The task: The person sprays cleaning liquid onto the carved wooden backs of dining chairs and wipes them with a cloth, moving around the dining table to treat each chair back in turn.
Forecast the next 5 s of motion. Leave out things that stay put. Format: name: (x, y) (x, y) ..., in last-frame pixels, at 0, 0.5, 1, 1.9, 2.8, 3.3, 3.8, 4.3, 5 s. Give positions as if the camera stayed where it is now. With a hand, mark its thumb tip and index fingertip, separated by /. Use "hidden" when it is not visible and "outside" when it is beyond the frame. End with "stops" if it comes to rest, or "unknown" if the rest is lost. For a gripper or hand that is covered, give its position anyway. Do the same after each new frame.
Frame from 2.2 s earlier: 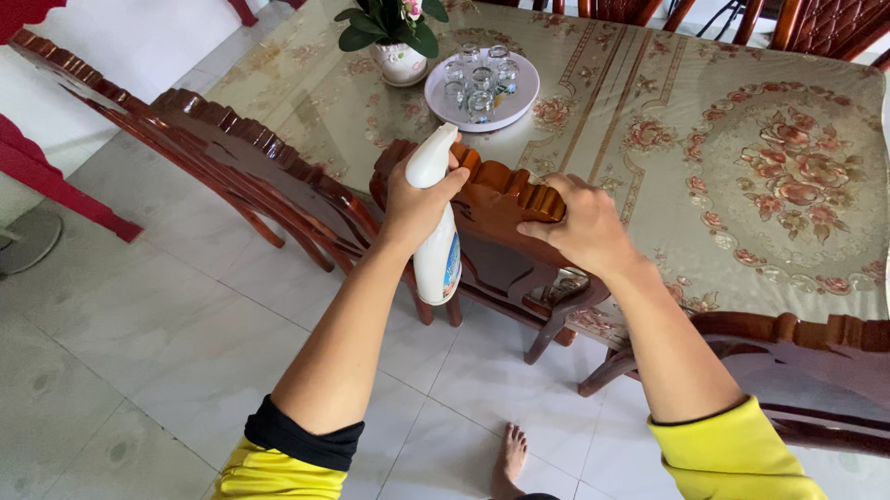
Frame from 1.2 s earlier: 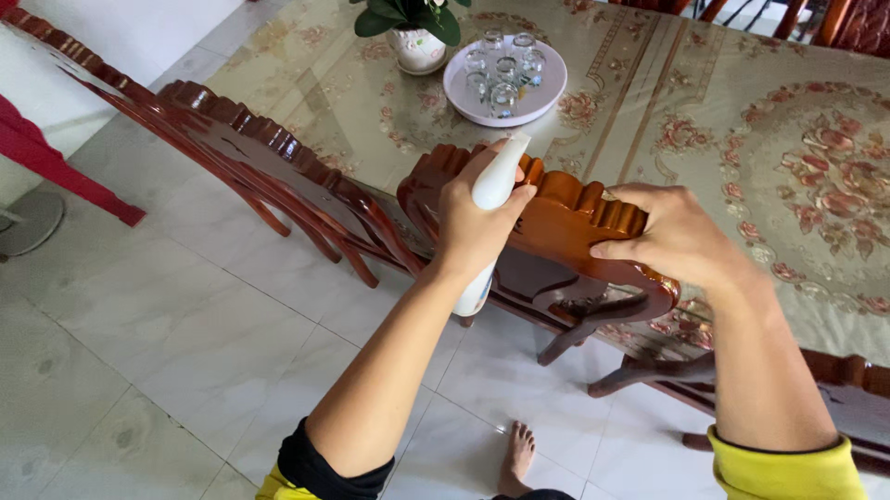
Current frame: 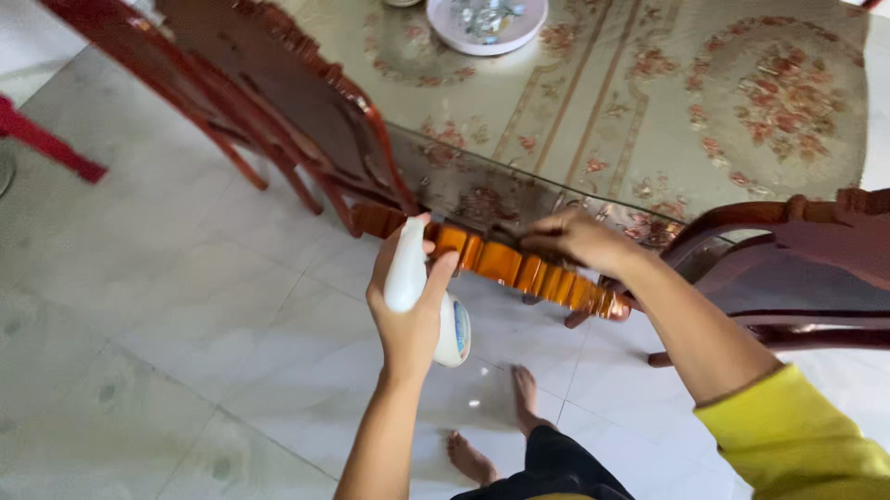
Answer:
white spray bottle: (428, 299) (395, 390) (355, 402) (323, 420) (282, 490) (267, 485) outside stops
beige striped cloth: (535, 246) (488, 346) (459, 362) (357, 370) (278, 409) (277, 338) (296, 341) (281, 363) (227, 395)
carved wooden dining chair: (494, 264) (452, 328) (449, 333) (435, 357) (399, 397) (394, 376) (385, 396) (369, 415) (367, 422)
left hand: (454, 259)/(431, 227) (379, 338)/(356, 341) (309, 349)/(309, 362) (289, 382)/(283, 389) (273, 449)/(268, 457) (267, 441)/(264, 452) (257, 484)/(260, 495) (254, 490)/(256, 499) (250, 495)/outside
right hand: (527, 243)/(521, 241) (487, 352)/(481, 341) (472, 369)/(440, 353) (374, 375)/(348, 356) (305, 407)/(262, 391) (270, 345)/(252, 331) (271, 321)/(274, 333) (284, 338)/(260, 347) (216, 356)/(188, 382)

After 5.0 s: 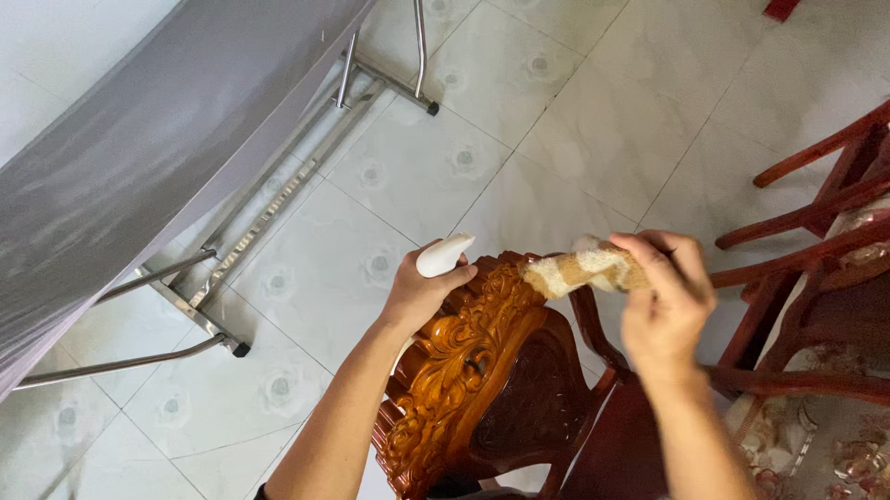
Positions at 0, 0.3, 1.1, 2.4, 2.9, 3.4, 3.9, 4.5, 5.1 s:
beige striped cloth: (587, 269) (511, 292) (632, 242) (515, 277) (546, 296) (565, 280) (543, 271) (562, 273) (578, 347)
carved wooden dining chair: (521, 393) (503, 398) (519, 389) (526, 380) (519, 381) (527, 384) (528, 379) (523, 380) (518, 380)
right hand: (635, 259)/(613, 237) (485, 353)/(486, 291) (612, 251)/(613, 233) (521, 285)/(501, 266) (566, 306)/(548, 303) (571, 313)/(564, 270) (560, 300)/(554, 244) (562, 302)/(576, 257) (590, 333)/(571, 327)

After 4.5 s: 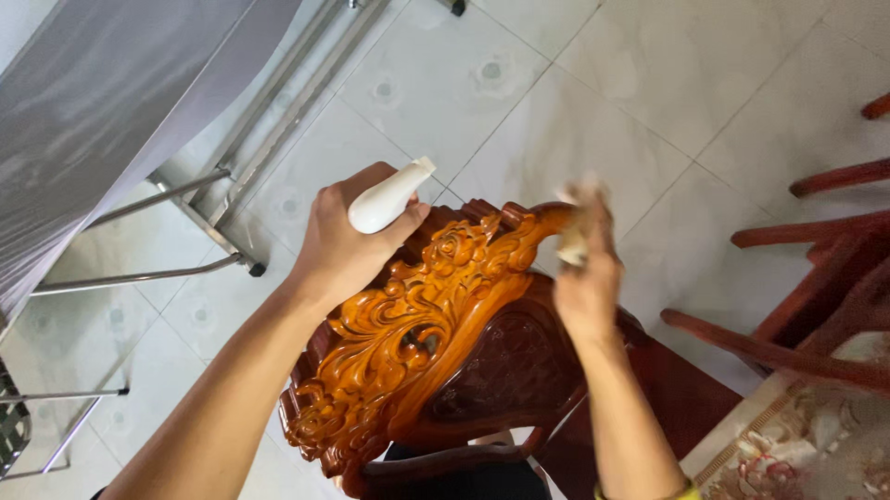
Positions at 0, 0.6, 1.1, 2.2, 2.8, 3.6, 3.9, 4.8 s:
white spray bottle: (382, 204) (385, 205) (394, 205) (402, 200) (383, 202) (419, 224) (384, 269) (346, 317)
beige striped cloth: (577, 222) (592, 309) (583, 260) (559, 297) (571, 368) (503, 356) (375, 479) (365, 476)
carved wooden dining chair: (484, 368) (478, 367) (494, 386) (480, 387) (496, 389) (446, 414) (438, 467) (445, 499)
left hand: (423, 208)/(410, 205) (424, 210)/(411, 207) (430, 209)/(417, 199) (433, 203)/(424, 188) (426, 211)/(412, 203) (463, 230)/(450, 231) (426, 278)/(423, 274) (387, 324)/(380, 304)
right hand: (573, 259)/(598, 203) (609, 295)/(588, 284) (577, 268)/(579, 243) (546, 334)/(572, 274) (562, 375)/(590, 330) (487, 394)/(509, 339) outside/(394, 470) outside/(379, 459)

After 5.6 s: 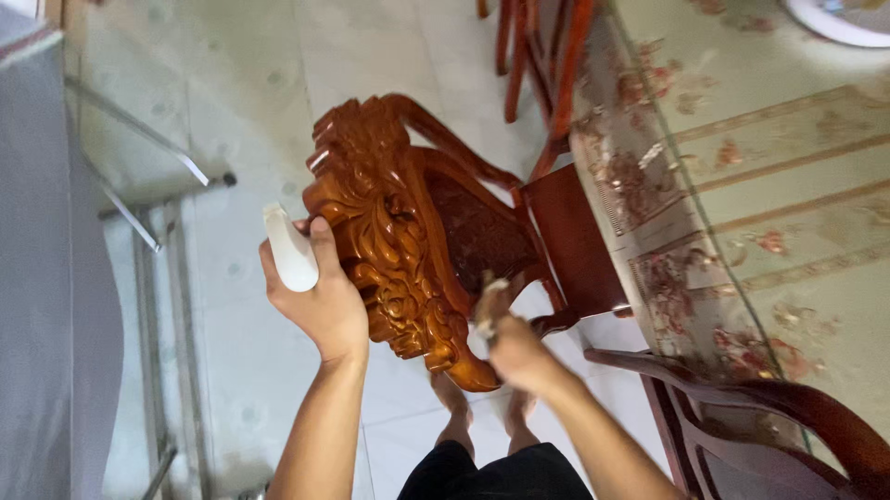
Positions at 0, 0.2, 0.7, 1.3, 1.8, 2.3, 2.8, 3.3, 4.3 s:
white spray bottle: (293, 260) (280, 265) (254, 276) (263, 266) (268, 262) (253, 279) (214, 297) (208, 302) (216, 315)
beige striped cloth: (491, 306) (499, 284) (496, 278) (504, 286) (447, 357) (451, 391) (455, 348) (464, 343) (409, 451)
carved wooden dining chair: (466, 236) (438, 244) (417, 235) (423, 239) (423, 266) (406, 298) (364, 281) (386, 267) (343, 330)
left hand: (319, 222)/(311, 227) (303, 237)/(292, 239) (282, 247)/(274, 250) (290, 237)/(280, 238) (291, 233)/(283, 236) (277, 252)/(268, 253) (238, 272)/(233, 275) (239, 276)/(241, 275) (222, 282)/(219, 281)
right hand: (501, 350)/(489, 348) (496, 310)/(491, 308) (489, 305)/(486, 292) (493, 294)/(489, 283) (479, 419)/(463, 362) (470, 426)/(448, 367) (450, 350)/(429, 345) (463, 347)/(441, 336) (417, 457)/(418, 434)

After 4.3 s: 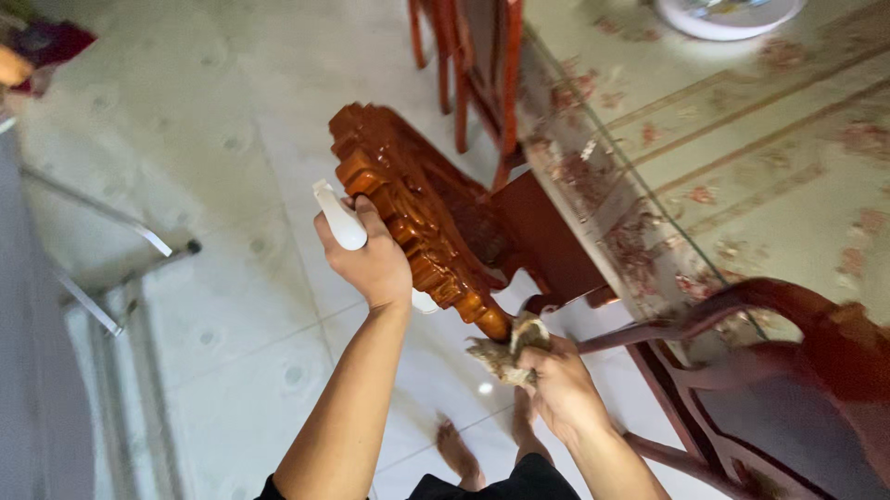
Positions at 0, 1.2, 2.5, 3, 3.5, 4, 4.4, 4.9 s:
white spray bottle: (352, 233) (300, 252) (232, 227) (237, 213) (243, 197) (252, 186) (255, 173) (260, 173)
beige striped cloth: (510, 354) (363, 181) (280, 167) (369, 136) (305, 150) (393, 174) (332, 156) (425, 194)
carved wooden dining chair: (459, 229) (413, 210) (360, 208) (348, 200) (358, 195) (355, 191) (365, 180) (358, 180)
left hand: (359, 200)/(351, 205) (312, 222)/(315, 229) (247, 193)/(249, 202) (255, 185)/(254, 194) (263, 175)/(259, 187) (264, 163)/(258, 176) (270, 158)/(260, 163) (273, 159)/(264, 164)
right hand: (520, 356)/(514, 340) (368, 211)/(362, 179) (288, 176)/(278, 142) (370, 113)/(371, 125) (350, 147)/(340, 154) (387, 173)/(376, 177) (356, 162)/(320, 146) (414, 191)/(414, 187)

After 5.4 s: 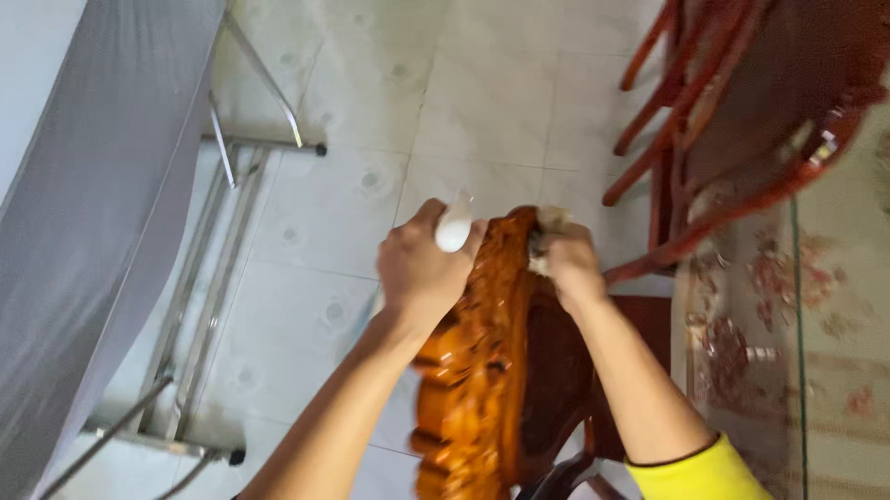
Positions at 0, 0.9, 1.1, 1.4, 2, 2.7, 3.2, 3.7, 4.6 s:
white spray bottle: (445, 239) (533, 307) (534, 284) (538, 273) (561, 245) (556, 268) (542, 252) (562, 285) (591, 313)
beige striped cloth: (549, 239) (664, 287) (680, 287) (693, 287) (716, 321) (711, 323) (667, 397) (700, 439) (672, 433)
carved wooden dining chair: (528, 375) (624, 457) (644, 444) (671, 467) (663, 475) (640, 435) (631, 452) (683, 492) outside
left hand: (480, 221)/(452, 225) (641, 243)/(646, 222) (655, 253)/(662, 242) (632, 256)/(686, 244) (635, 266)/(707, 275) (654, 269)/(653, 274) (600, 298)/(690, 332) (644, 326)/(726, 364) (681, 355)/(748, 367)
right hand: (551, 233)/(545, 223) (651, 330)/(658, 361) (663, 325)/(665, 352) (630, 321)/(669, 331) (628, 320)/(718, 287) (609, 284)/(718, 289) (622, 447)/(700, 415) (611, 410)/(761, 411) (575, 465)/(683, 485)

